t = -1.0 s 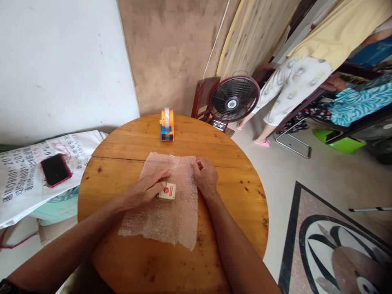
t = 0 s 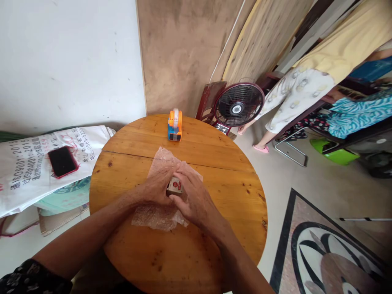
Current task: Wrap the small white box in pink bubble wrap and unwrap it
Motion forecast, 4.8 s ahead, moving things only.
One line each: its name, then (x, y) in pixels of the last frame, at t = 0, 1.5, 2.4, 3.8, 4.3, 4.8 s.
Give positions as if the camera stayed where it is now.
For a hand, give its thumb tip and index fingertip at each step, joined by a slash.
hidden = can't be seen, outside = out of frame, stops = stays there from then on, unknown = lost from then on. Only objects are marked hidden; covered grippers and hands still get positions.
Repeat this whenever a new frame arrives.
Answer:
small white box with red logo: (175, 186) (223, 191) (223, 191) (173, 189) (176, 182) (174, 182)
left hand: (178, 199)/(185, 167) (178, 204)/(180, 173) (172, 205)/(180, 182) (171, 204)/(181, 174) (161, 186)/(181, 164) (159, 182)/(177, 161)
right hand: (172, 195)/(168, 175) (187, 177)/(184, 166) (189, 174)/(184, 166) (169, 200)/(169, 184) (179, 192)/(172, 176) (182, 192)/(172, 175)

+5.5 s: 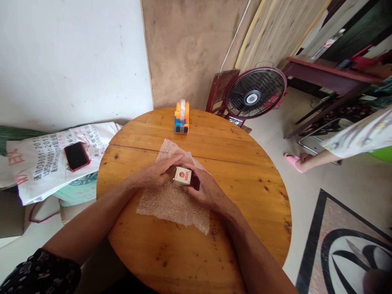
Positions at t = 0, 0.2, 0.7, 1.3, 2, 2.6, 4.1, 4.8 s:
small white box with red logo: (183, 176) (182, 176) (182, 176) (182, 176) (186, 176) (183, 177) (181, 182) (173, 179)
pink bubble wrap sheet: (176, 190) (177, 190) (179, 188) (181, 187) (187, 172) (183, 173) (177, 170) (172, 173)
left hand: (167, 174)/(186, 156) (167, 172)/(186, 156) (169, 174)/(185, 159) (169, 204)/(173, 204) (182, 172)/(179, 173) (180, 174)/(178, 175) (183, 177)/(183, 175) (161, 175)/(162, 166)
right hand: (186, 186)/(180, 166) (181, 186)/(178, 164) (197, 161)/(193, 151) (197, 161)/(195, 147) (199, 173)/(194, 159) (191, 173)/(192, 174) (186, 181)/(177, 173) (180, 183)/(177, 177)

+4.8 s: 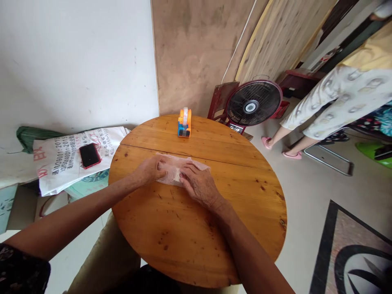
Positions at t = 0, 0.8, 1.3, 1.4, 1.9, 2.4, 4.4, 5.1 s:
pink bubble wrap sheet: (175, 170) (177, 164) (182, 160) (183, 161) (186, 162) (180, 165) (186, 166) (192, 169)
left hand: (165, 172)/(166, 164) (170, 173)/(166, 173) (181, 174)/(178, 175) (181, 176)/(178, 176) (182, 176)/(175, 176) (174, 171)/(168, 172) (177, 178)/(182, 180) (181, 178)/(186, 178)
right hand: (182, 178)/(179, 173) (182, 177)/(175, 171) (181, 178)/(178, 175) (181, 179)/(179, 173) (180, 179)/(180, 168) (178, 179)/(177, 164) (178, 185)/(177, 177) (196, 167)/(188, 161)

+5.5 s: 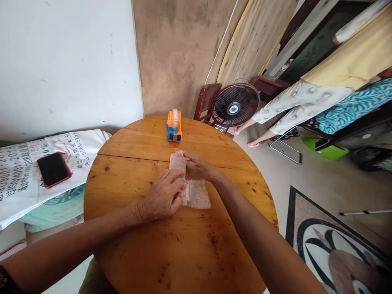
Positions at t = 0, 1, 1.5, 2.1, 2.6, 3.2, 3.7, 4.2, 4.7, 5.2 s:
pink bubble wrap sheet: (187, 181) (188, 180) (185, 179) (183, 178) (179, 176) (177, 178) (178, 176) (179, 178) stops
left hand: (176, 193)/(184, 189) (177, 192)/(183, 175) (178, 192)/(184, 176) (178, 192)/(184, 178) (178, 191)/(183, 175) (172, 186)/(179, 169) (181, 187)/(174, 188) (179, 190)/(176, 189) (179, 189)/(178, 186) (180, 189)/(184, 164)

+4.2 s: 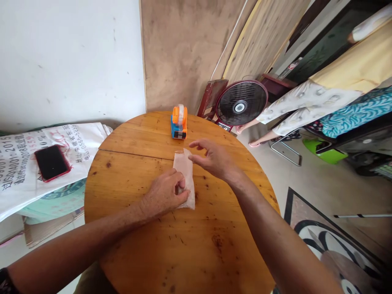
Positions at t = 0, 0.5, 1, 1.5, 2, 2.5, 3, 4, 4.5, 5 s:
left hand: (183, 190)/(181, 190) (184, 190)/(183, 187) (185, 189)/(189, 164) (186, 190)/(186, 160) (186, 191)/(185, 155) (186, 191)/(183, 154) (185, 189)/(187, 179) (186, 189)/(189, 186) (185, 189)/(189, 185) (182, 188)/(185, 181)
right hand: (190, 156)/(187, 149) (182, 144)/(183, 147) (181, 143)/(185, 148) (196, 154)/(189, 144) (185, 157)/(180, 158) (180, 154)/(180, 156) (174, 157)/(179, 145) (180, 160)/(185, 161) (179, 160)/(186, 160) (183, 157)/(190, 157)

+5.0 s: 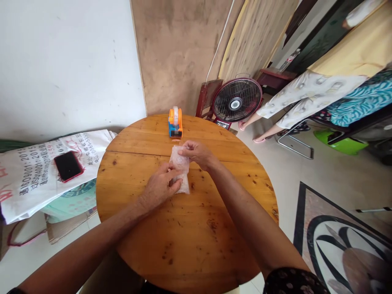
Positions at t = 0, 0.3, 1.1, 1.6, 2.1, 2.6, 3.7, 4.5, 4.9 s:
pink bubble wrap sheet: (180, 168) (178, 171) (179, 183) (178, 183) (178, 186) (179, 184) (185, 173) (188, 179) (188, 180)
left hand: (179, 179)/(182, 173) (177, 177)/(168, 160) (179, 177)/(176, 176) (175, 195)/(174, 169) (172, 187)/(175, 185) (171, 188)/(175, 184) (187, 171)/(190, 167) (191, 183)/(193, 175) (192, 185)/(193, 176)
right hand: (177, 151)/(184, 151) (178, 160)/(185, 159) (183, 184)/(183, 186) (184, 186)/(185, 189) (185, 193)/(180, 193) (187, 194)/(178, 191) (186, 176)/(191, 158) (194, 167)/(194, 166) (198, 165)/(195, 167)

